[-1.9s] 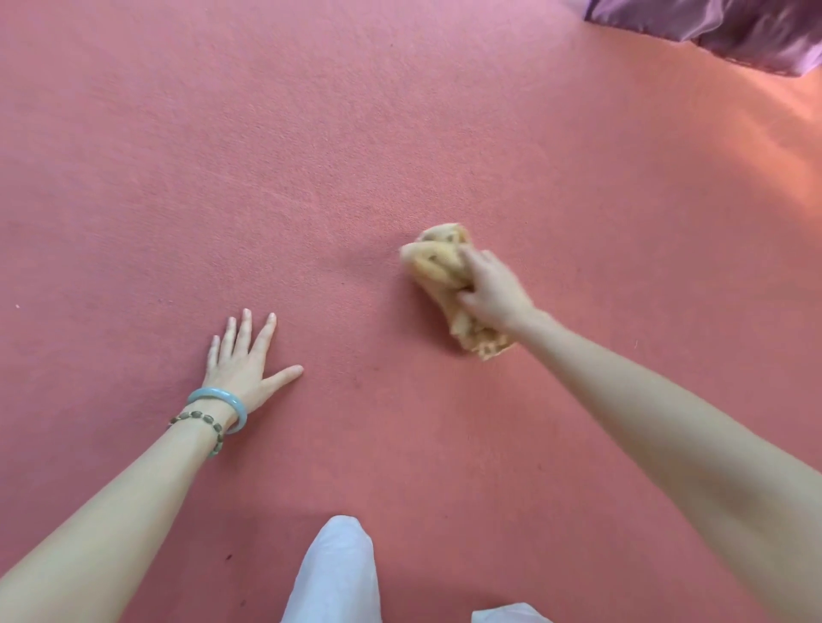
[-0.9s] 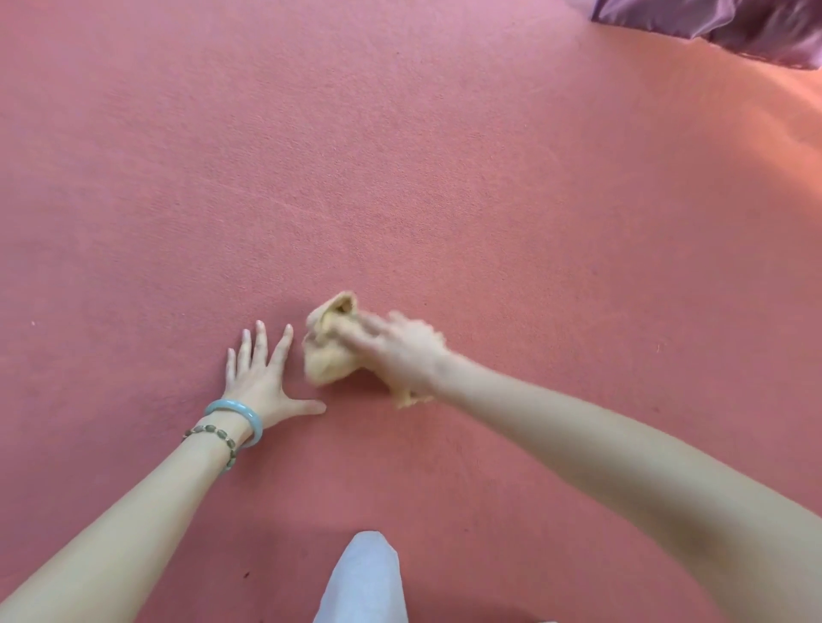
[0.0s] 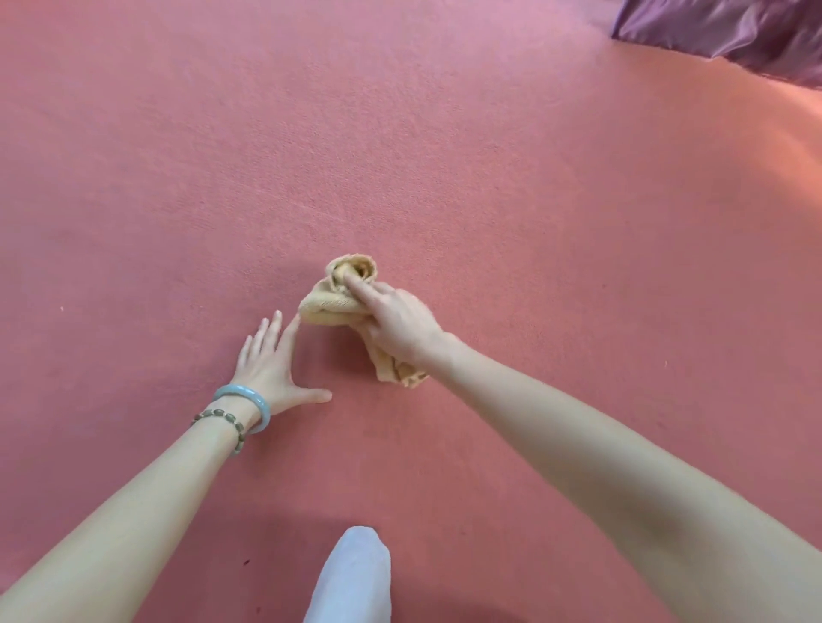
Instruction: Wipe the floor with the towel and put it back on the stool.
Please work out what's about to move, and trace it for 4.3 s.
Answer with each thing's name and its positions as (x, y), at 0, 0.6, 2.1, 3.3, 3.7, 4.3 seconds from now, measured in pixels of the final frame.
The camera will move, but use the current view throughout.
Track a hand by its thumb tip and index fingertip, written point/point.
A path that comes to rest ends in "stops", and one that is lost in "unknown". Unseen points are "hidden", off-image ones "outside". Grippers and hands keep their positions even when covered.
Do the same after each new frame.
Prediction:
tan towel: (362, 313) (450, 273) (413, 299) (377, 215) (198, 230) (270, 178)
left hand: (333, 393)/(293, 309) (255, 348)/(246, 264) (171, 299)/(198, 260) (182, 290)/(195, 254) (142, 268)/(142, 223) (99, 252)/(108, 220)
right hand: (365, 316)/(346, 275) (448, 275)/(433, 214) (418, 310)/(433, 262) (378, 220)/(389, 193) (212, 239)/(212, 202) (275, 187)/(273, 156)

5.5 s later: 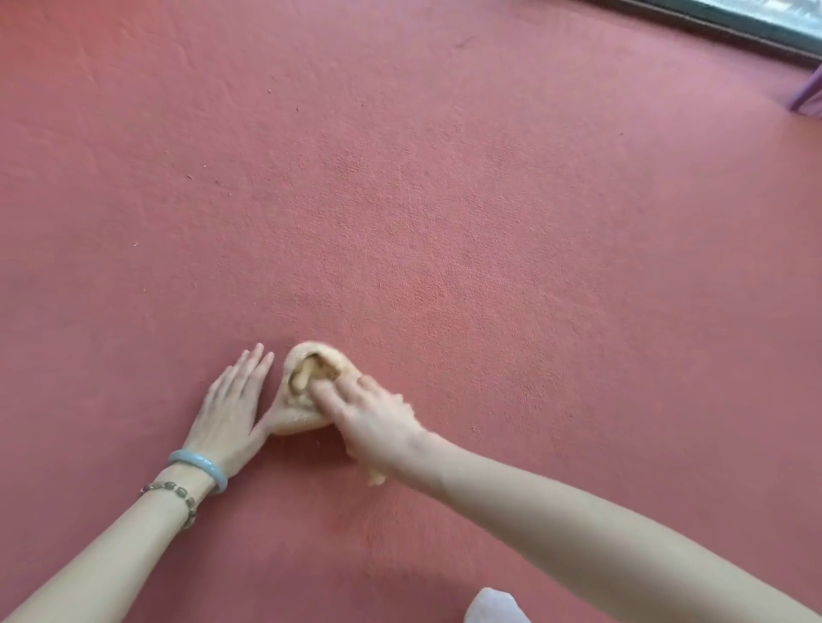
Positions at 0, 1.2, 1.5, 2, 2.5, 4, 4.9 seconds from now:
tan towel: (326, 401) (269, 291) (459, 166) (74, 337) (324, 141) (164, 375) (209, 355)
left hand: (280, 403)/(267, 355) (173, 411)/(129, 368) (202, 386)/(146, 350) (195, 389)/(147, 356) (212, 389)/(149, 349) (210, 383)/(155, 361) (129, 440)/(37, 416)
right hand: (356, 430)/(319, 379) (277, 279)/(266, 260) (467, 155)/(473, 136) (101, 338)/(69, 326) (325, 132)/(332, 111) (184, 370)/(141, 363) (255, 398)/(217, 378)

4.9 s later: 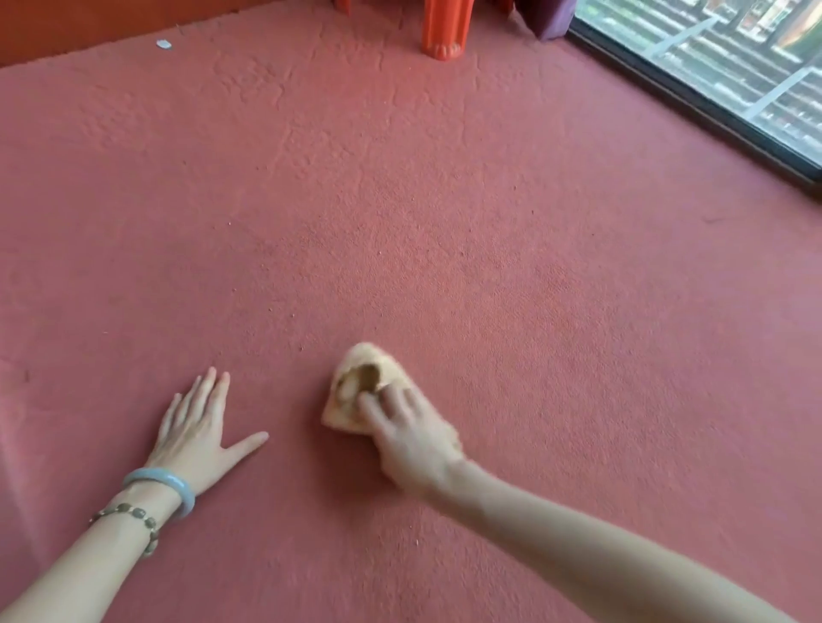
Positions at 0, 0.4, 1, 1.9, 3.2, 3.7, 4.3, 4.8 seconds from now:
tan towel: (375, 398) (442, 365) (415, 315) (487, 220) (411, 144) hidden hidden hidden
left hand: (267, 426)/(221, 365) (269, 425)/(223, 365) (255, 449)/(219, 360) (254, 447)/(202, 361) (259, 345)/(223, 330) unknown
right hand: (392, 465)/(369, 423) (447, 371)/(440, 331) (417, 308)/(418, 289) (485, 206)/(487, 201) (417, 122)/(408, 108) unknown

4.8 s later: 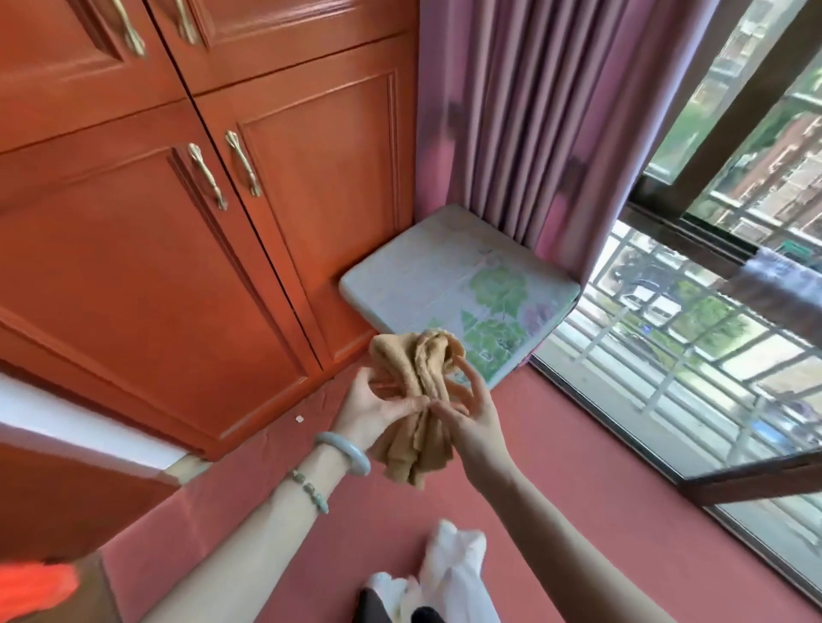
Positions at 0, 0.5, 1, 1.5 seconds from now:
tan towel: (416, 401) (463, 304) (463, 278) (449, 289)
left hand: (434, 403)/(399, 377) (463, 297)/(452, 283) (432, 260)/(442, 250) (427, 273)/(427, 263)
right hand: (426, 403)/(448, 357) (466, 303)/(494, 275) (498, 297)/(513, 283) (474, 302)/(490, 294)

